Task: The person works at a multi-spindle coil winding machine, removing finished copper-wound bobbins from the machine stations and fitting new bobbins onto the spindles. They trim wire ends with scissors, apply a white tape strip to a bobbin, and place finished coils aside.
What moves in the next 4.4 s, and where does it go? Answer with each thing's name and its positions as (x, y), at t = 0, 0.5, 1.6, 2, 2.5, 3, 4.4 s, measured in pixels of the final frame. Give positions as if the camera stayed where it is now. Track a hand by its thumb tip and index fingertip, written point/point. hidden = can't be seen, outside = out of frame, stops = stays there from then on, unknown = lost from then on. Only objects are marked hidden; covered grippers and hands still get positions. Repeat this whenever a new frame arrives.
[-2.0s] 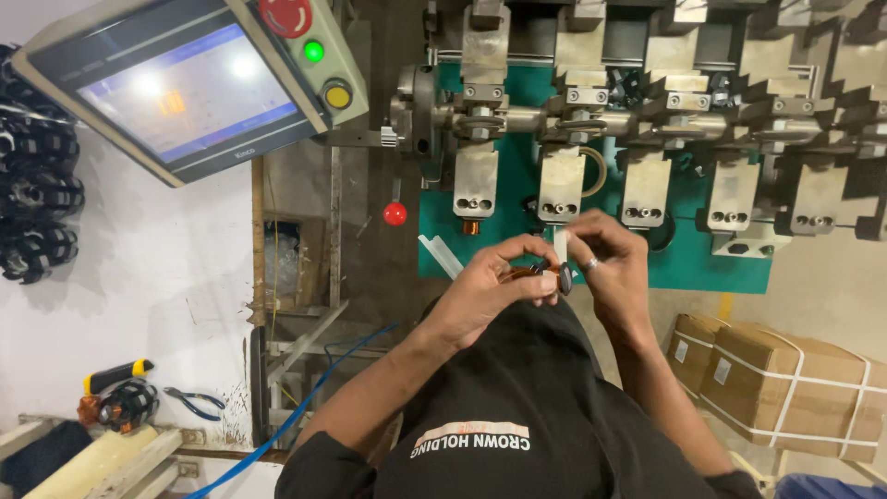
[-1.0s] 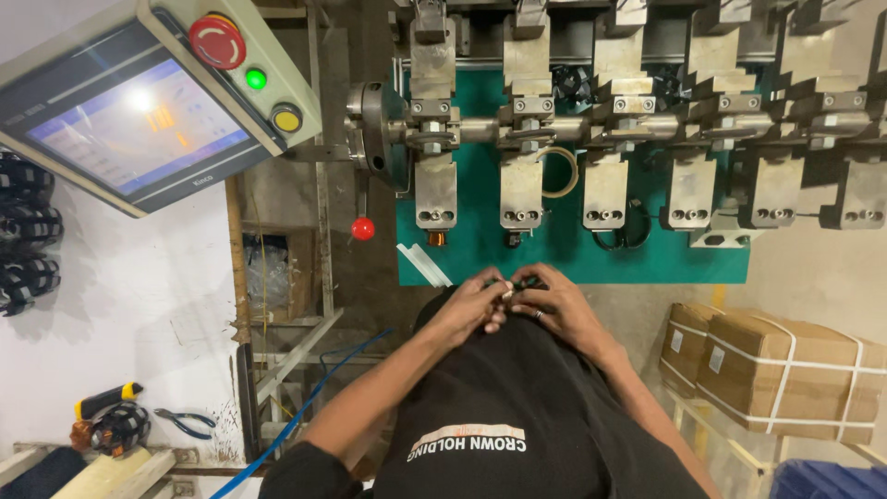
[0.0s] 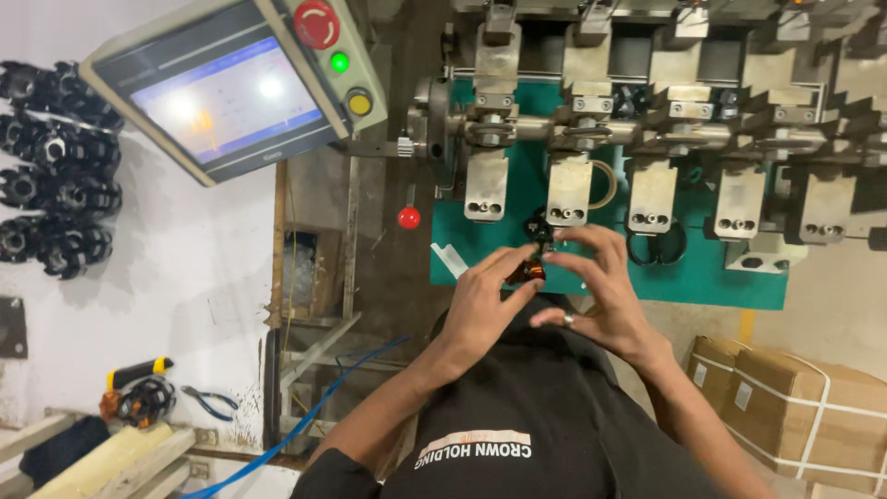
copper-wound bobbin: (532, 270) (626, 284) (440, 237) (405, 235) (483, 240) (426, 218) (537, 288)
white tape strip: (455, 259) (455, 259) (455, 259) (455, 259) (462, 269) (468, 277) (536, 295)
left hand: (538, 287)/(534, 247) (577, 298)/(587, 254) (447, 255)/(439, 226) (425, 254)/(417, 229) (497, 259)/(495, 232) (442, 240)/(435, 219) (527, 284)/(527, 294)
right hand: (541, 310)/(551, 254) (601, 267)/(601, 267) (494, 294)/(489, 302) (484, 268)/(481, 271) (538, 292)/(534, 293) (472, 274)/(471, 279) (539, 309)/(540, 297)

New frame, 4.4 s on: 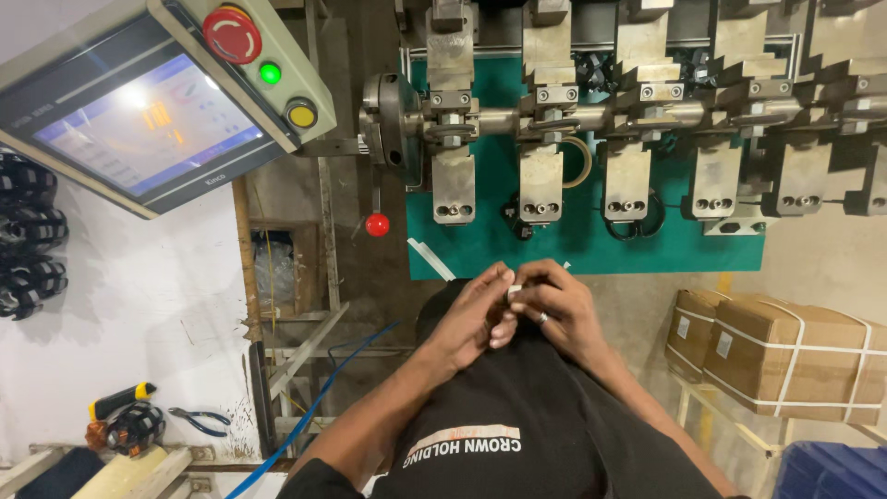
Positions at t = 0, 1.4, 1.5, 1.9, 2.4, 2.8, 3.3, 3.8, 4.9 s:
bunch of wound black bobbins: (517, 218) (367, 488) (357, 498) (362, 497) hidden hidden hidden hidden hidden
left hand: (506, 276)/(507, 286) (383, 460)/(344, 483) (376, 472)/outside (416, 385)/(385, 378) (537, 201)/(524, 171) (545, 91)/(544, 51) (560, 111)/(563, 72) (565, 113)/(562, 82) (590, 216)/(606, 233)
right hand: (520, 299)/(520, 289) outside outside (454, 348)/(438, 334) (628, 280)/(624, 267) (655, 272)/(647, 266) (644, 272)/(632, 276) (649, 263)/(640, 267) (634, 250)/(631, 234)

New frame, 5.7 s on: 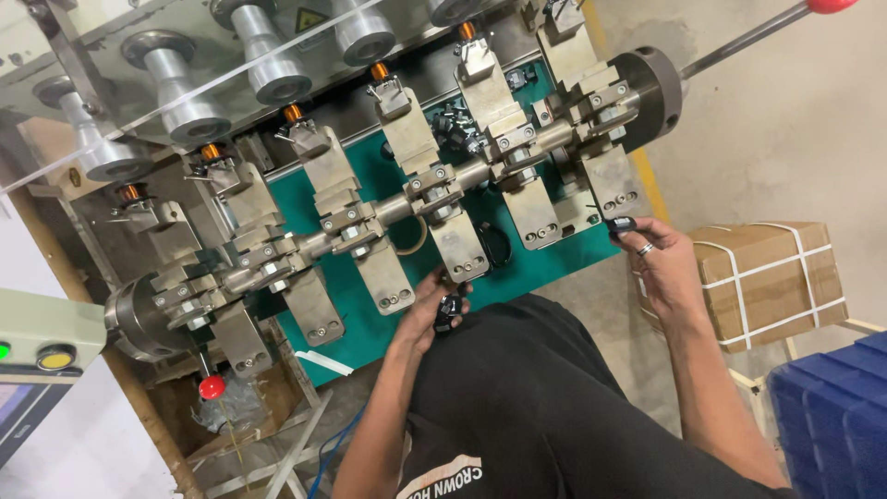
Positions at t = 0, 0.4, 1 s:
bunch of empty black bobbins: (448, 310) (462, 311) (474, 319)
left hand: (451, 279)/(461, 266) (481, 285)/(489, 281) (506, 301)/(506, 301)
right hand: (624, 234)/(621, 226) (628, 222)/(626, 219) (520, 299)/(502, 271)

